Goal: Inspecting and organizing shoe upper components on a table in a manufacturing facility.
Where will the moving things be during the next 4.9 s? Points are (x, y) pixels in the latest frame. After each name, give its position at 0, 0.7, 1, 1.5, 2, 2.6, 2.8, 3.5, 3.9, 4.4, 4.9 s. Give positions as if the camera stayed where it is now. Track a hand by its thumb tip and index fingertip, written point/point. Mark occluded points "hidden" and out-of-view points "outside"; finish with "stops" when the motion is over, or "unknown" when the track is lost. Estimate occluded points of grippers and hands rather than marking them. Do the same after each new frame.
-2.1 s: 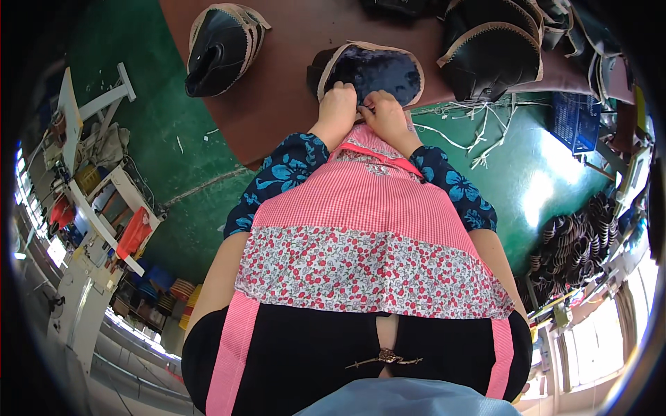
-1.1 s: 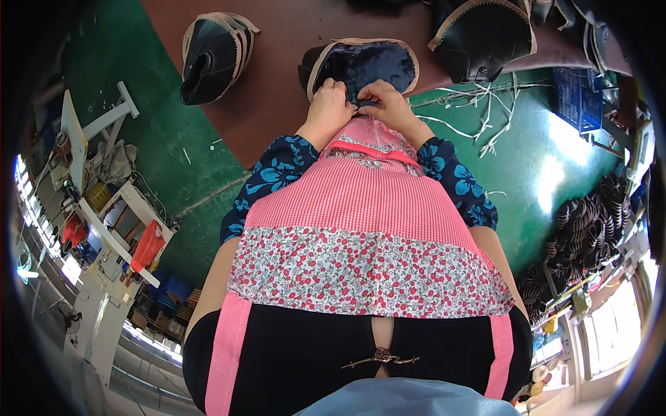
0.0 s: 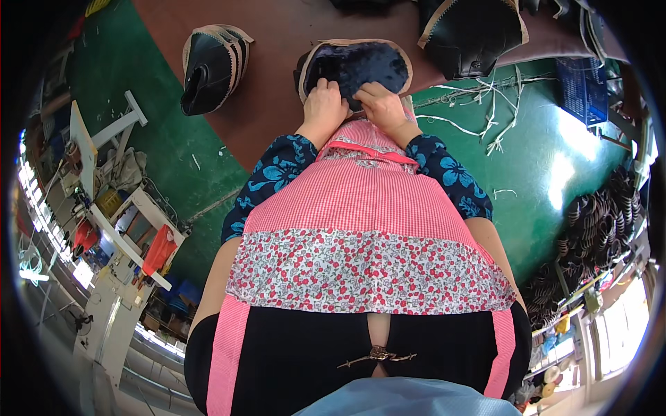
black fur-lined shoe upper: (354, 69) (354, 68) (361, 66) (364, 72) (366, 61) (367, 63) (368, 64) (369, 65) (363, 65) (323, 67) (268, 77)
left hand: (343, 99)/(334, 91) (344, 97)/(337, 88) (348, 95)/(339, 87) (347, 94)/(340, 86) (350, 90)/(345, 78) (344, 90)/(340, 87) (349, 94)/(345, 91) (351, 112)/(354, 100) (357, 109)/(358, 100) (318, 80)/(326, 63) (267, 73)/(272, 61)
right hand: (363, 101)/(358, 96) (364, 98)/(358, 87) (367, 95)/(360, 89) (380, 75)/(387, 72) (365, 100)/(364, 92) (366, 105)/(358, 96) (366, 111)/(358, 100) (371, 104)/(358, 87) (369, 105)/(358, 86) (416, 52)/(429, 31) (351, 27)/(339, 26)

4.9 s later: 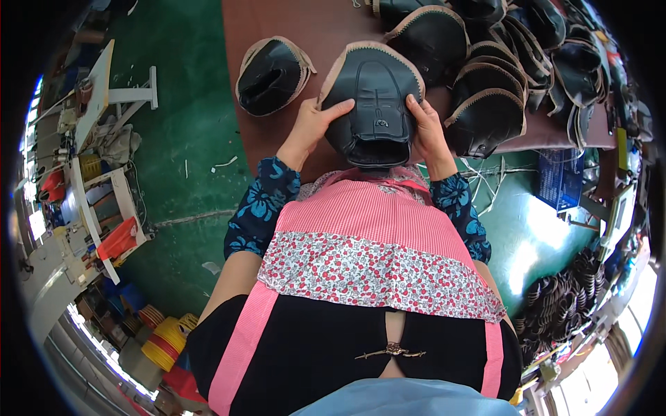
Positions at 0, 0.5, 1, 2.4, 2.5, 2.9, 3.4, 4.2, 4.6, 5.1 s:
black fur-lined shoe upper: (373, 106) (344, 119) stops
black fur-lined shoe upper: (271, 78) (270, 72) (246, 50) (311, 62) (311, 61) (305, 60) (333, 78) (332, 82) (246, 106) (246, 106)
black fur-lined shoe upper: hidden hidden hidden (220, 59) (220, 59) (220, 59) (220, 59) (184, 49) (188, 52) (245, 66)
left hand: (349, 104)/(349, 97) (276, 102)/(263, 87) (166, 97)/(180, 74) (230, 94)/(252, 74) (229, 91)/(252, 77) (250, 90)/(262, 100) (285, 98)/(288, 90) (147, 100)/(157, 87) (161, 100)/(180, 91) (221, 99)/(244, 78)
right hand: (409, 97)/(398, 93) (394, 112)/(407, 98) (337, 89)/(331, 78) (338, 79)/(330, 73) (342, 75)/(330, 72) (347, 69)/(328, 69) (361, 90)/(361, 83) (369, 104)/(370, 99) (345, 86)/(358, 71) (316, 87)/(323, 72)

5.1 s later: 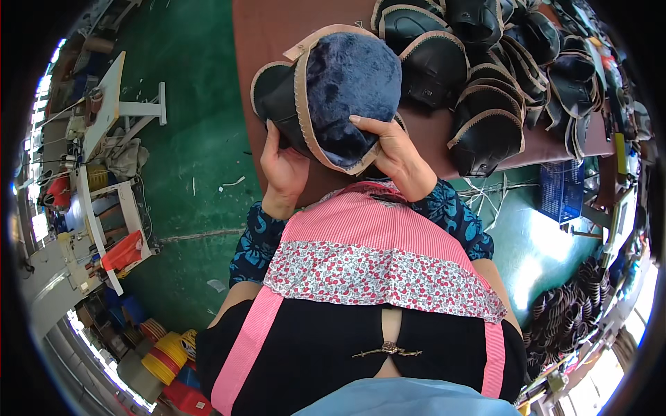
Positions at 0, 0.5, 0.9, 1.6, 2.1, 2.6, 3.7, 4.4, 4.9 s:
black fur-lined shoe upper: (333, 100) (348, 104) (381, 112) (401, 150) (394, 158) (386, 149) (267, 103) (284, 92) (284, 92)
black fur-lined shoe upper: (433, 69) (433, 69) (433, 69) (433, 69) (433, 69) (433, 69) (433, 69) (443, 68) (485, 124)
left hand: (265, 121)/(287, 103) (271, 122)/(294, 108) (331, 167)/(334, 138) (360, 152)/(364, 129) (362, 185)/(373, 151) (359, 161)/(367, 137) (246, 114)/(253, 124) (323, 108)/(308, 87) (435, 171)/(439, 155)
right hand: (353, 116)/(355, 102) (364, 129)/(367, 105) (389, 118)/(375, 109) (443, 150)/(429, 126) (444, 157)/(433, 139) (442, 148)/(429, 128) (413, 161)/(411, 158) (435, 95)/(427, 96) (430, 112)/(417, 97)

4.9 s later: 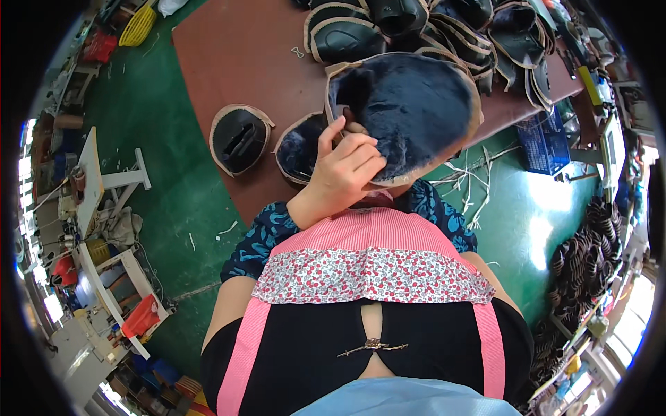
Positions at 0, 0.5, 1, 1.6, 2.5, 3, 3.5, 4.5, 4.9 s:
black fur-lined shoe upper: (402, 116) (416, 135) (401, 138) (314, 108) (297, 91) (297, 91) hidden hidden hidden
left hand: (379, 175)/(376, 160) (383, 179)/(400, 162) (379, 185)/(395, 157) (312, 135)/(291, 119) (444, 101)/(421, 77) (440, 98)/(420, 83) (530, 56)/(521, 42) (525, 59)/(516, 41) unknown
right hand: (368, 118)/(349, 110) (382, 150)/(358, 140) (381, 164)/(369, 148) (411, 140)/(419, 132) (474, 132)/(464, 130) (555, 85)/(546, 82) (542, 12)/(539, 10) outside outside

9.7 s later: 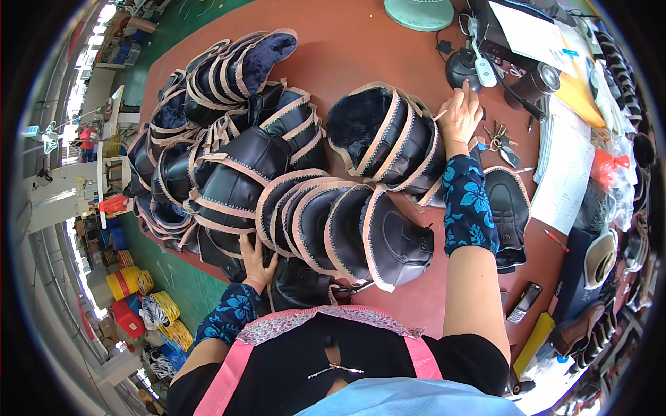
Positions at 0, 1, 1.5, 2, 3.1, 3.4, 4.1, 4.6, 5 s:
black fur-lined shoe upper: (398, 239) (398, 239) (398, 239) (398, 239) (398, 239) (398, 239) (398, 239) (352, 347) (196, 346)
right hand: (453, 99)/(459, 89) (451, 100)/(458, 95) (449, 99)/(457, 95) (450, 96)/(469, 84) (449, 98)/(467, 85) (446, 93)/(463, 83) (432, 224)/(451, 217) (425, 332)/(427, 325) (240, 345)/(233, 353)

